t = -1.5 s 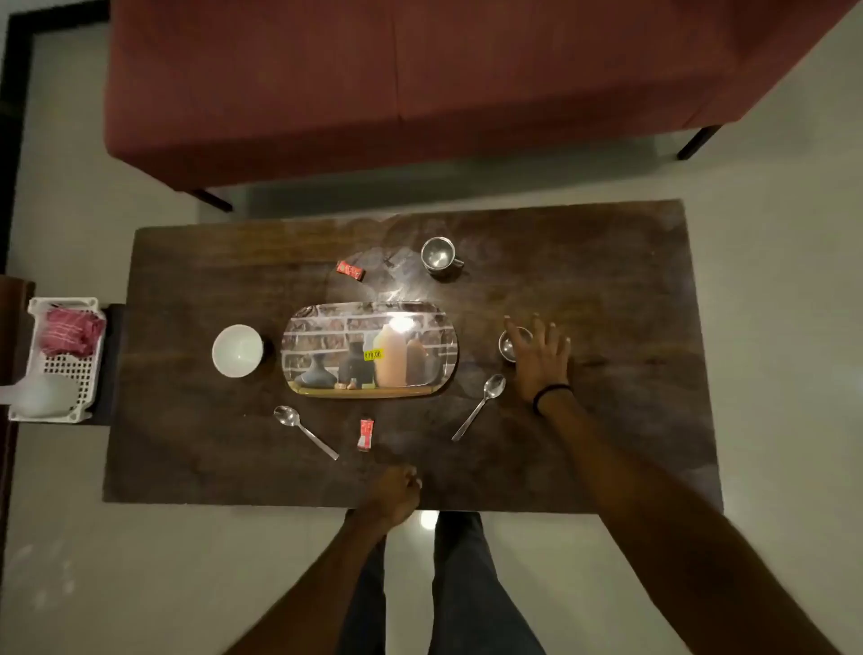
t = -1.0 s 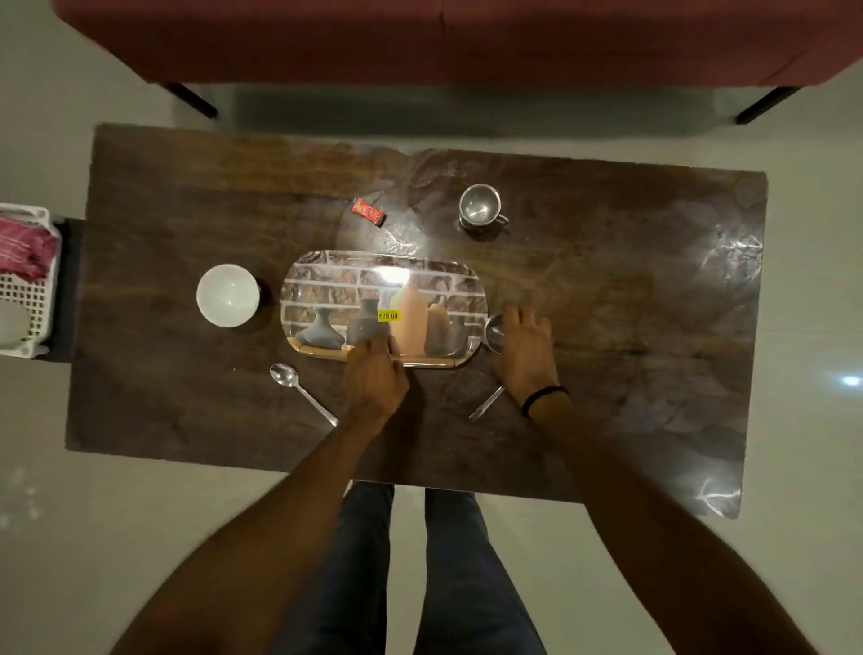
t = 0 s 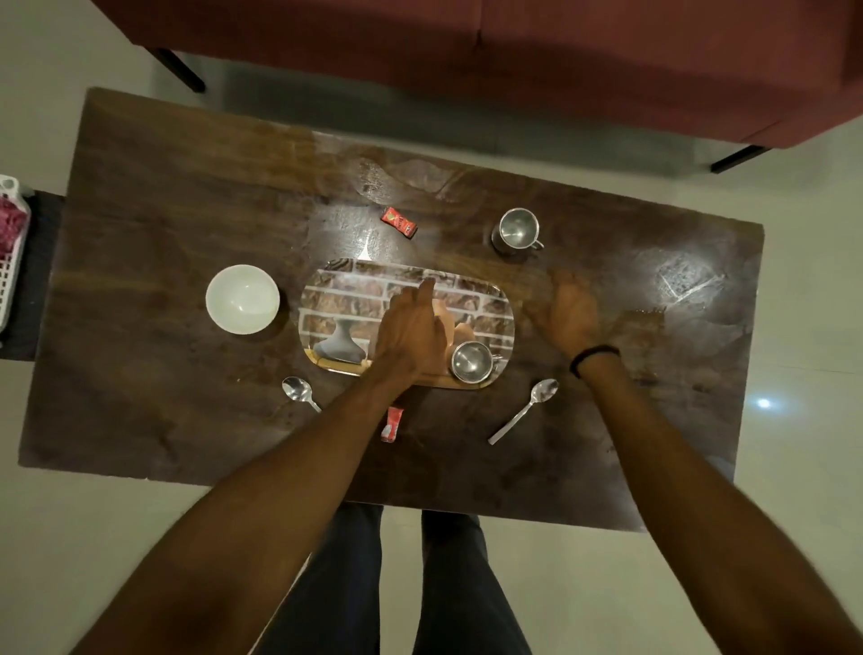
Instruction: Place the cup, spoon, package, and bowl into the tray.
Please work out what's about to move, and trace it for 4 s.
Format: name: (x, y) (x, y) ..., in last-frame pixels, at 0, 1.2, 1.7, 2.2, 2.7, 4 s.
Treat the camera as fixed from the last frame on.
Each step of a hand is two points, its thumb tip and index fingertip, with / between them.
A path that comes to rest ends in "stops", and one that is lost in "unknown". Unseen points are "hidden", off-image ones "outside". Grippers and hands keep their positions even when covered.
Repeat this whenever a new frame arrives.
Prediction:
small steel cup: (518, 230) (477, 312) stops
steel spoon: (525, 411) (525, 411) (525, 411) (527, 411) (503, 372) (429, 331)
left hand: (433, 321)/(429, 279) (453, 324)/(464, 298) (454, 319)/(455, 288) (518, 432)/(499, 423) (482, 418)/(475, 411) (428, 372)/(423, 368)
right hand: (527, 304)/(550, 274) (478, 336)/(479, 290) (476, 332)/(482, 281) (545, 384)/(551, 372) (520, 324)/(513, 324) (437, 286)/(432, 289)

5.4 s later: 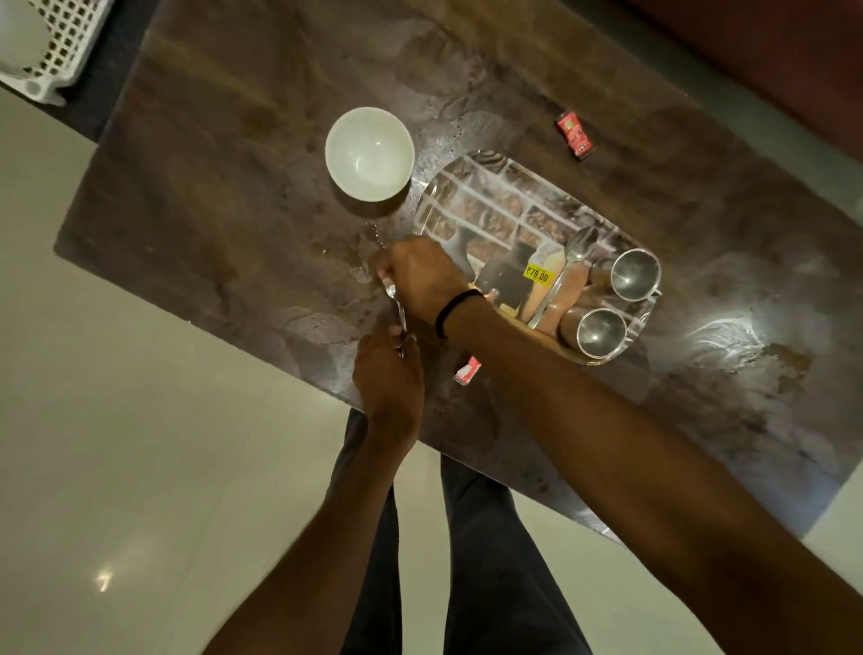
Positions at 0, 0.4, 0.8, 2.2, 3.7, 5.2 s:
steel spoon: (399, 311) (520, 244) (530, 238) (570, 240) stops
small red packet: (574, 134) (574, 134) (574, 134) (548, 238) stops
small red packet: (468, 370) (468, 370) (468, 370) (468, 370) (485, 355) (516, 302)
left hand: (412, 329)/(406, 334) (496, 279)/(491, 276) (497, 272)/(493, 267) (549, 223)/(553, 207) (469, 358)/(487, 335) (350, 145)/(321, 143)
right hand: (399, 270)/(391, 279) (532, 190)/(529, 188) (540, 192)/(535, 190) (553, 235)/(560, 231) (486, 365)/(496, 364) (426, 202)/(429, 186)

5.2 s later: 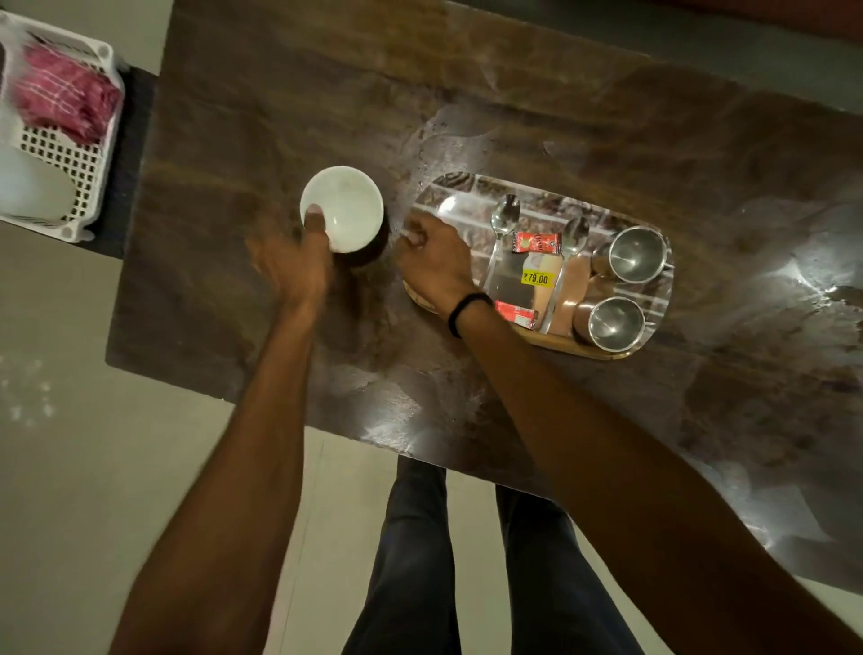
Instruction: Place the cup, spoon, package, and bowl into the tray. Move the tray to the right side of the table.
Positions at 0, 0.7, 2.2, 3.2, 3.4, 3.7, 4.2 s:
small steel cup: (615, 324) (615, 324) (631, 350) outside outside outside (862, 449)
small steel cup: (636, 255) (636, 255) (647, 282) outside outside outside outside
steel spoon: (562, 273) (562, 273) (591, 294) outside outside outside outside
steel spoon: (496, 247) (496, 247) (552, 268) outside outside outside outside
small red packet: (537, 242) (537, 242) (565, 257) outside outside outside outside
small red packet: (514, 313) hidden (540, 330) outside outside outside outside
white bowl: (341, 209) (439, 240) (465, 256) outside outside outside outside
printed serving tray: (537, 265) (537, 265) (547, 283) outside outside outside outside
left hand: (316, 208)/(294, 212) (407, 210)/(423, 219) (447, 182)/(451, 222) outside outside outside outside
right hand: (398, 240)/(401, 223) (469, 263)/(469, 238) (691, 311)/(676, 305) outside outside outside outside

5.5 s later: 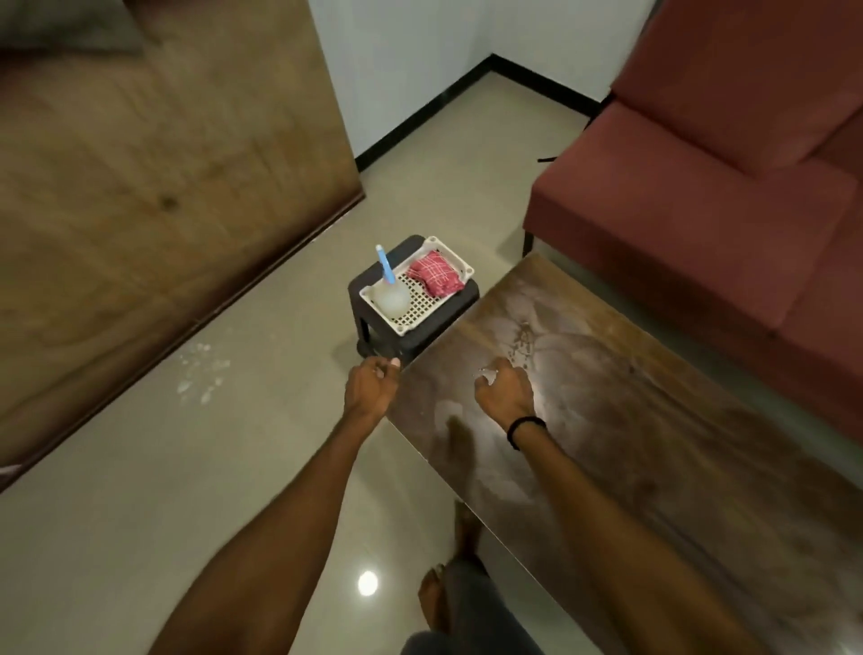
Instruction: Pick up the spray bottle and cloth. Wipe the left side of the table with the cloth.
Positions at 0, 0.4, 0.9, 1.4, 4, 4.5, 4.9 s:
spray bottle with blue trigger head: (390, 288) (390, 288) (389, 285) (390, 280) (507, 373) (506, 368) (495, 366)
red checked cloth: (434, 273) (434, 273) (430, 267) (433, 263) (610, 362) (607, 369) (604, 375)
left hand: (395, 362)/(389, 370) (395, 300)/(359, 288) (404, 276)/(376, 264) (397, 260)/(387, 250) (543, 343)/(533, 349) (538, 336)/(534, 341) (530, 332)/(521, 344)
right hand: (481, 381)/(490, 373) (422, 305)/(437, 287) (417, 279)/(424, 259) (428, 263)/(432, 247) (599, 363)/(617, 346) unknown

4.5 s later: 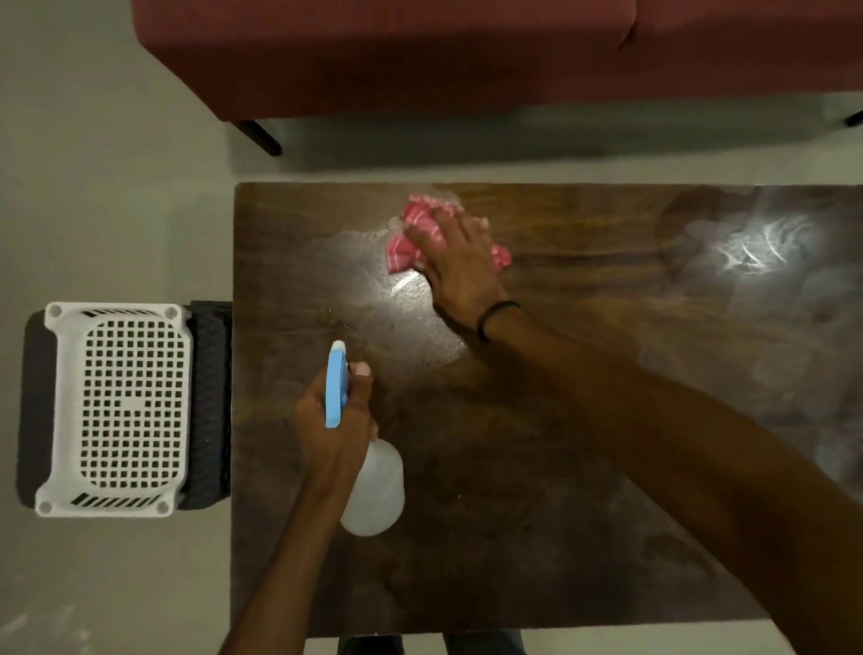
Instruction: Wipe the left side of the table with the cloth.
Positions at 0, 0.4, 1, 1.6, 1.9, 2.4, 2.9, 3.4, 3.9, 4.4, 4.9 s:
spray bottle with blue trigger head: (361, 456) (339, 485) (310, 557) (264, 564) (253, 548) (255, 498) (243, 437) (229, 435) (206, 459) (157, 521) (162, 585)
red checked cloth: (491, 288) (494, 300) (497, 318) (341, 289) (341, 387) (329, 301) (357, 210) (300, 233) (295, 259) (266, 298) (261, 367)
left hand: (362, 367)/(364, 376) (342, 386)/(348, 408) (329, 441)/(333, 466) (270, 452)/(275, 463) (252, 444)/(259, 454) (258, 398)/(264, 420) (244, 342)/(245, 369) (230, 331)/(233, 362) (213, 360)/(203, 385) (169, 418)/(137, 441) (161, 476)/(160, 501)

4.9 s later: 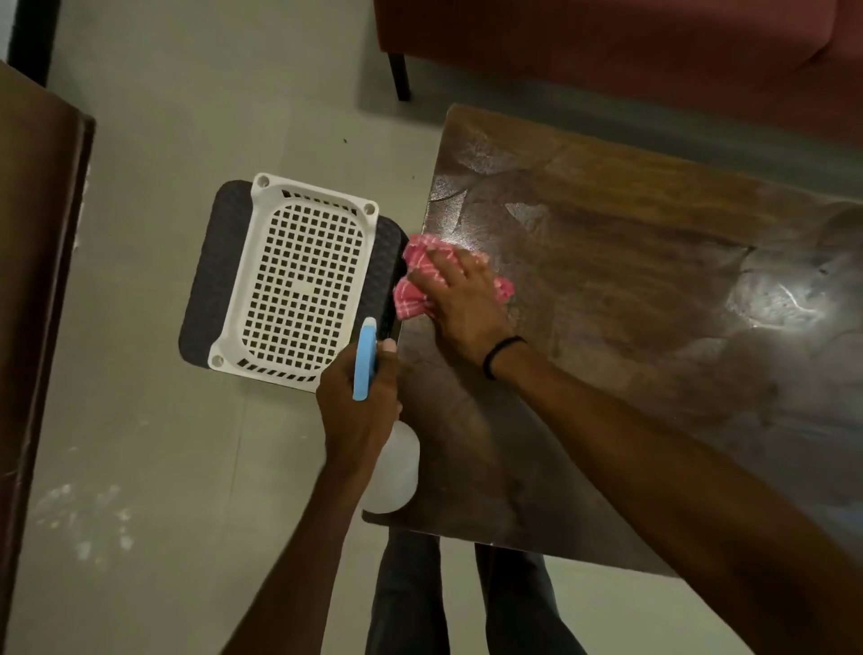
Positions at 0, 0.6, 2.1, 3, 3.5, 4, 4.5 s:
spray bottle with blue trigger head: (383, 438) (403, 545) (366, 639) (451, 584) (519, 616) (487, 586) (478, 542)
red checked cloth: (444, 278) (508, 278) (435, 400) (497, 517) (549, 526) (525, 500) (514, 427)
left hand: (391, 343)/(387, 365) (428, 439)/(422, 463) (352, 532)/(347, 540) (473, 536)/(461, 537) (549, 519)/(536, 522) (514, 492)/(495, 492) (500, 448)/(490, 465)
right hand: (431, 300)/(415, 264) (496, 297)/(491, 262) (428, 425)/(407, 396) (469, 561)/(456, 510) (497, 572)/(509, 511) (465, 544)/(485, 479) (450, 475)/(468, 418)

